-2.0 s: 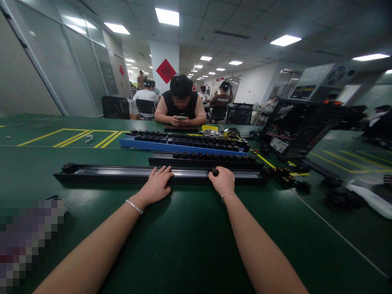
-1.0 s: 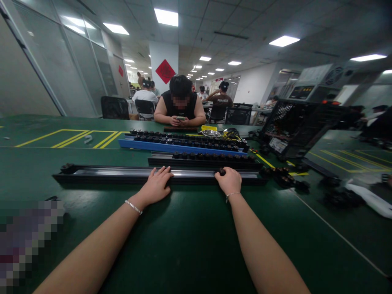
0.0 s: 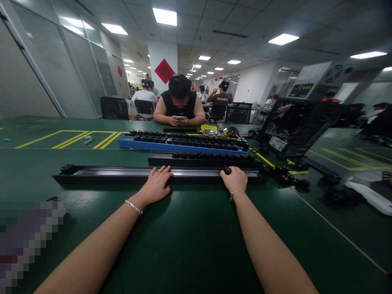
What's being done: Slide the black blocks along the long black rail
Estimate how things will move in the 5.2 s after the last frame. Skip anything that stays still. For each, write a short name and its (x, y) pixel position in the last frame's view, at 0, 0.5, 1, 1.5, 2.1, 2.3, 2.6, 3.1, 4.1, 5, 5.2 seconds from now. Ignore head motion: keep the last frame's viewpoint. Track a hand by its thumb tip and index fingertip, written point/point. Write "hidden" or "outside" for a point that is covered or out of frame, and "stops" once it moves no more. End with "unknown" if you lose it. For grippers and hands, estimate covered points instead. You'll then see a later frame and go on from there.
small black block: (228, 171) (233, 171) (237, 170) (238, 169) (242, 169) (243, 170) (246, 169) (248, 170) (254, 171) (260, 171) (262, 172)
right hand: (224, 171)/(226, 173) (228, 171)/(231, 168) (233, 172)/(236, 168) (235, 171)/(239, 165) (239, 172)/(242, 165) (240, 172)/(244, 165) (243, 172)/(244, 165) (242, 172)/(249, 168) (248, 172)/(253, 169) (254, 172)/(261, 168) (255, 172)/(260, 169)

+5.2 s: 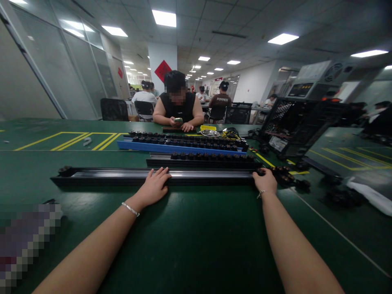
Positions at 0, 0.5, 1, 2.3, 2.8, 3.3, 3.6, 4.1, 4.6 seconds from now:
small black block: (261, 172) (267, 172) (273, 174) hidden hidden hidden hidden hidden hidden
small black block: (66, 171) (66, 171) (66, 171) (66, 171) (71, 170) (75, 170) (80, 170) (83, 171) (86, 170)
left hand: (165, 186)/(171, 178) (165, 187)/(171, 177) (165, 187)/(171, 178) (128, 163)/(118, 153) unknown
right hand: (254, 173)/(260, 170) (259, 173)/(265, 171) (267, 174)/(274, 173) (233, 174)/(230, 169) (234, 175)/(230, 169) (233, 175)/(230, 169) (234, 174)/(230, 169) (232, 174)/(230, 169) (231, 174)/(229, 169)

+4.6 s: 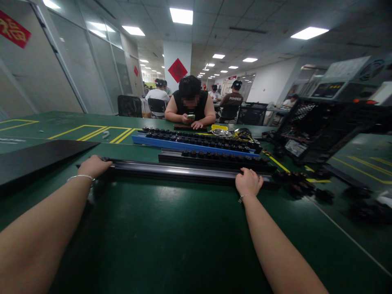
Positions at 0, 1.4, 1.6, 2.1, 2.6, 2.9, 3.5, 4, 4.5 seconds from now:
small black block: (106, 160) (113, 161) (115, 162) (117, 162) (119, 162) (122, 162) (126, 163) stops
left hand: (113, 162)/(101, 164) (121, 163)/(112, 166) (123, 163)/(113, 165) (125, 163)/(114, 165) (127, 163)/(116, 165) (129, 163)/(118, 165) (134, 164)/(123, 165) (134, 165)/(126, 164) (133, 165)/(127, 164)

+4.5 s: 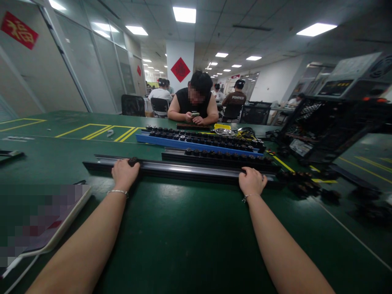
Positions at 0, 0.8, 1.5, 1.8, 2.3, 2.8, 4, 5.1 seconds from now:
small black block: (133, 162) (134, 162) (136, 162) (139, 163) (141, 162) (145, 163) (149, 164) (153, 163)
left hand: (138, 163)/(131, 162) (137, 164)/(133, 162) (139, 164)/(135, 162) (141, 165)/(138, 163) (143, 165)/(140, 163) (147, 165)/(144, 163) (150, 166)/(148, 164) (154, 166)/(152, 164)
right hand: (244, 174)/(241, 170) (244, 175)/(241, 169) (243, 174)/(241, 170) (243, 174)/(240, 169) (229, 174)/(228, 175) (224, 177)/(226, 180) (223, 177)/(225, 178) (218, 177)/(221, 177)

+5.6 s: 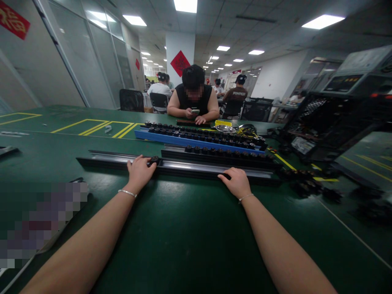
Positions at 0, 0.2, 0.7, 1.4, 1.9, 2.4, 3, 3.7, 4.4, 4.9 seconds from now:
small black block: (154, 161) (154, 161) (154, 161) (160, 162) (162, 162) (165, 163) (165, 163) (170, 162) (173, 162) (176, 163)
left hand: (154, 163)/(153, 161) (154, 163)/(152, 161) (155, 164)/(153, 161) (159, 165)/(158, 162) (161, 166)/(160, 162) (161, 166)/(162, 162) (161, 167)/(161, 164) (163, 169)/(166, 165) (167, 171)/(170, 165) (169, 173)/(171, 165)

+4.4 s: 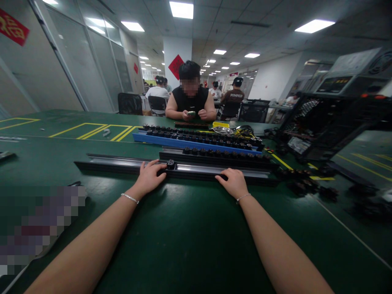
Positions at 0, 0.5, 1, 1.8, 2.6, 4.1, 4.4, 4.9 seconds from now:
small black block: (171, 164) (173, 165) (176, 165) (179, 166) (181, 165) (187, 166) stops
left hand: (164, 173)/(167, 167) (167, 175)/(169, 167) (169, 177)/(170, 168) (171, 180)/(174, 169) (173, 183)/(177, 167) stops
right hand: (217, 175)/(219, 177) (217, 175)/(220, 177) (217, 175)/(219, 177) (205, 178)/(202, 172) (193, 178)/(185, 170) (200, 178)/(191, 170) stops

